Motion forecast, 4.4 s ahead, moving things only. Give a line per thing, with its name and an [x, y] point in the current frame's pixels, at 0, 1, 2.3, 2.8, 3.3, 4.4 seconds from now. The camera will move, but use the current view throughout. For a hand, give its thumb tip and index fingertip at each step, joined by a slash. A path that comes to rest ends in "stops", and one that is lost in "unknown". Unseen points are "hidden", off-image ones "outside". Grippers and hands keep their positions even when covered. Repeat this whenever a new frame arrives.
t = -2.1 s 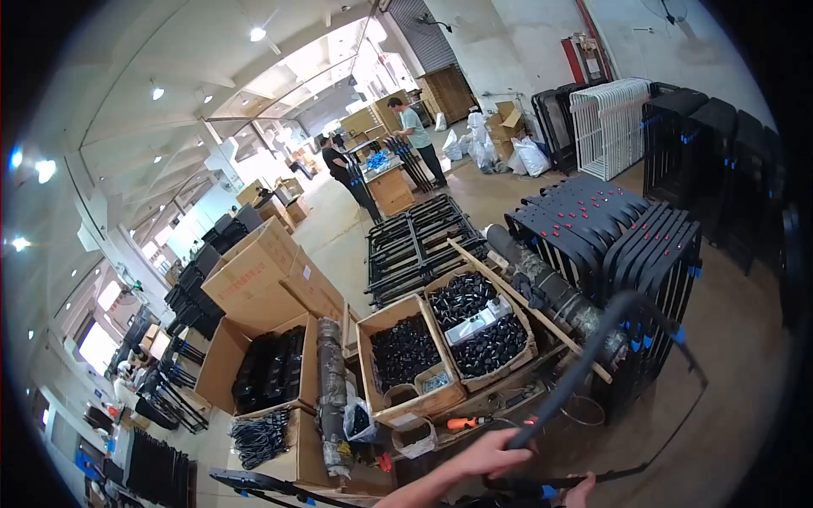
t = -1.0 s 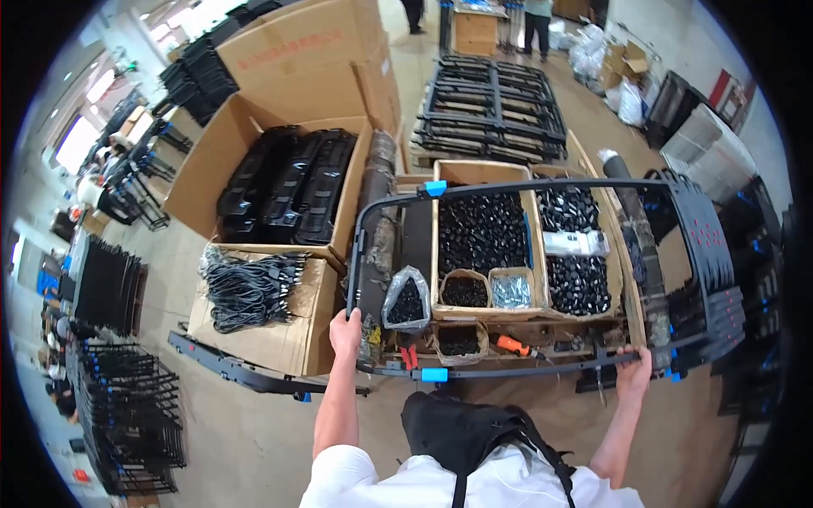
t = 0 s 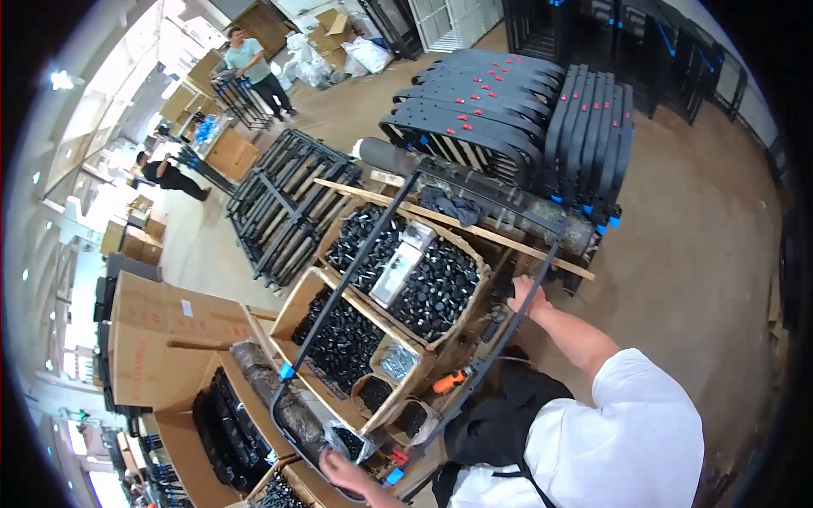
black metal tube frame with blue clips: [413, 328] [428, 318] stops
black pneumatic drill with air hose: [511, 288] [586, 315] [586, 245] [592, 244] [603, 237] [422, 150]
left hand: [330, 456]/[327, 451] [498, 301]/[500, 296] [579, 206]/[583, 208] [582, 205]/[585, 209] [595, 196]/[597, 203] [392, 123]/[398, 124]
right hand: [510, 299]/[517, 284] [586, 323]/[592, 333] [579, 235]/[588, 235] [581, 247]/[587, 253] [587, 243]/[590, 246] [410, 147]/[423, 152]

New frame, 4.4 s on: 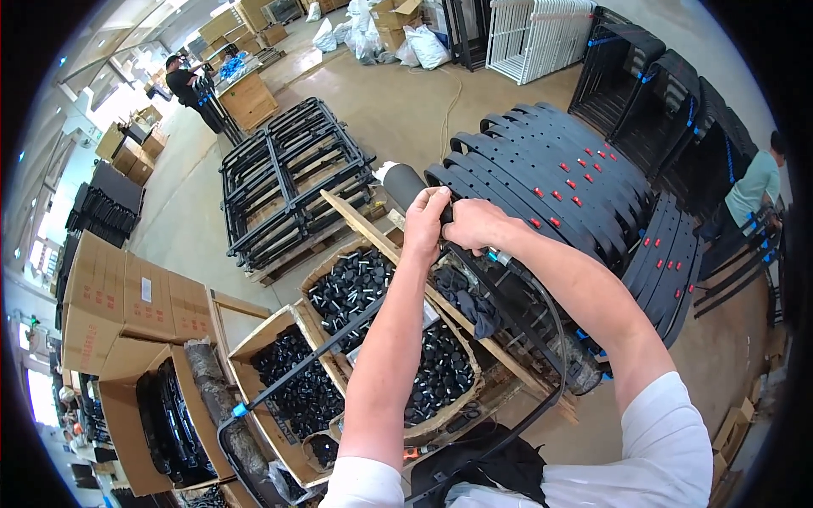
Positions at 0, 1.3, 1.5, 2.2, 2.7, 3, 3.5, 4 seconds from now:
black pneumatic drill with air hose: [462, 229] [440, 225] [441, 221] [409, 344] [302, 390] [275, 367] [298, 351] [302, 354]
left hand: [444, 189]/[449, 192] [430, 199]/[443, 204] [430, 194]/[444, 203] [386, 299]/[404, 302] [277, 351]/[294, 358] [250, 334]/[263, 338] [277, 322]/[288, 325] [281, 324]/[294, 323]
right hand: [455, 232]/[467, 243] [444, 240]/[442, 236] [446, 240]/[445, 237] [407, 364]/[422, 367] [297, 403]/[315, 401] [268, 376]/[287, 369] [292, 358]/[313, 355] [293, 364]/[311, 358]

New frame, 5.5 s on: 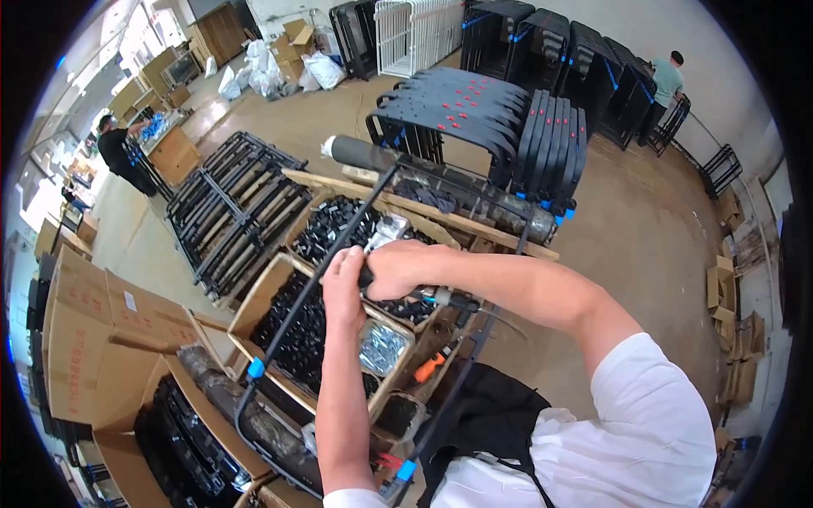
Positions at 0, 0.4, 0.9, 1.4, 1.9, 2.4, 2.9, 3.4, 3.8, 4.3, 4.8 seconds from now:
black pneumatic drill with air hose: [375, 279] [475, 328] [502, 343] [497, 345] [497, 346] [512, 334] [380, 377] [317, 396] [313, 398] [307, 398] [303, 398]
left hand: [354, 250]/[363, 255] [453, 301]/[455, 305] [483, 325]/[483, 326] [480, 332]/[480, 331] [481, 330]/[481, 329] [488, 320]/[482, 320] [344, 369]/[366, 372] [301, 386]/[311, 396] [298, 390]/[305, 401] [295, 388]/[302, 402] [291, 387]/[298, 402]
right hand: [380, 291]/[395, 292] [477, 340]/[495, 334] [503, 354]/[500, 336] [502, 358]/[498, 340] [506, 359]/[511, 351] [504, 347]/[499, 339] [402, 390]/[374, 363] [344, 404]/[313, 388] [336, 409]/[311, 389] [329, 409]/[302, 387] [328, 408]/[307, 394]

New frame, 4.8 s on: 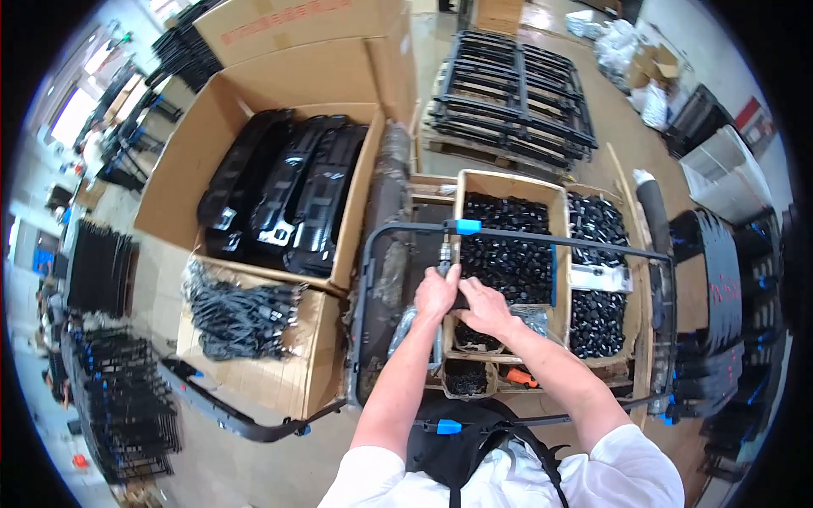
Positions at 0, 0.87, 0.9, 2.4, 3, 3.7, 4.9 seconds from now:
black pneumatic drill with air hose: [453, 282] [461, 290] [461, 290] [477, 290] [477, 280] [483, 288] [479, 362]
left hand: [461, 266]/[439, 275] [469, 274]/[444, 280] [468, 274]/[444, 281] [483, 275]/[456, 278] [483, 268]/[456, 270] [488, 269]/[465, 268] [486, 351]/[477, 351]
right hand: [461, 314]/[464, 285] [464, 319]/[467, 292] [463, 320]/[466, 293] [481, 320]/[491, 285] [481, 313]/[491, 273] [487, 313]/[486, 284] [487, 398]/[488, 371]

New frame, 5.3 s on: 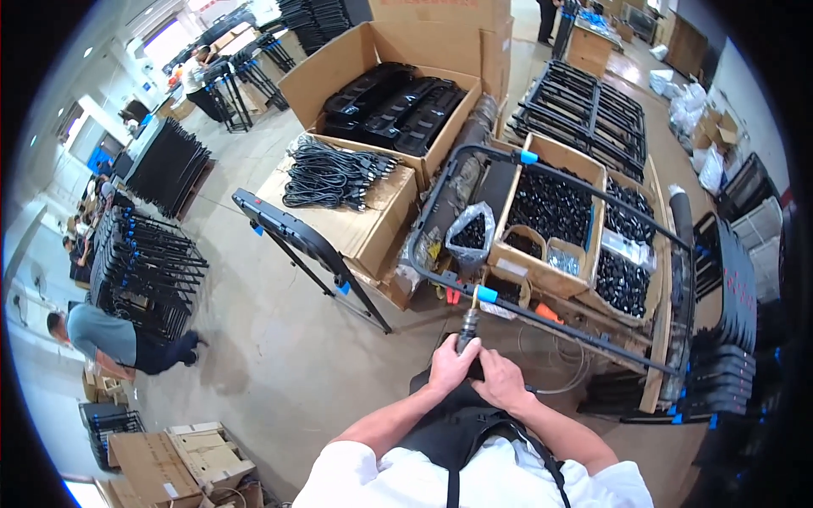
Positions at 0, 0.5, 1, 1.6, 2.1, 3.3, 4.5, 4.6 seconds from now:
left hand: [477, 340]/[467, 346] [463, 339]/[453, 349] [462, 338]/[449, 345] [465, 335]/[452, 340] [467, 329]/[454, 334] [464, 344]/[452, 347] [480, 339]/[464, 341] [480, 338]/[464, 339]
right hand: [475, 380]/[481, 349] [457, 380]/[468, 350] [450, 380]/[465, 350] [452, 375]/[472, 337] [454, 370]/[473, 337] [452, 386]/[464, 360] [468, 378]/[492, 343] [468, 377]/[491, 342]

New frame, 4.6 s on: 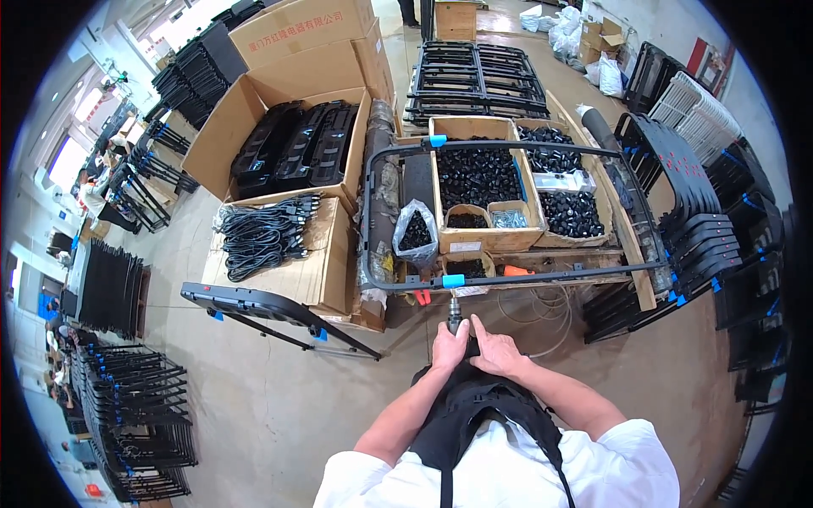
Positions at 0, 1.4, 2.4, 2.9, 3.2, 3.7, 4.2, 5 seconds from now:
black pneumatic drill with air hose: [460, 331] [494, 357] [597, 273] stops
black round-headed foot screw: hidden hidden hidden [553, 219] [577, 187] [602, 151] stops
black round-headed foot screw: hidden hidden hidden hidden hidden [582, 228] [631, 251] [663, 277]
left hand: [466, 321]/[451, 329] [485, 350]/[479, 356] [536, 240]/[535, 236] [554, 223]/[553, 219] [578, 186]/[579, 188] [606, 152]/[602, 149] [612, 154]/[614, 151] [607, 152]/[610, 150]
right hand: [473, 361]/[477, 319] [496, 383]/[499, 355] [593, 288]/[603, 275] [601, 255]/[599, 259] [555, 249]/[553, 253] [581, 228]/[579, 229] [631, 252]/[628, 250] [660, 280]/[662, 274]

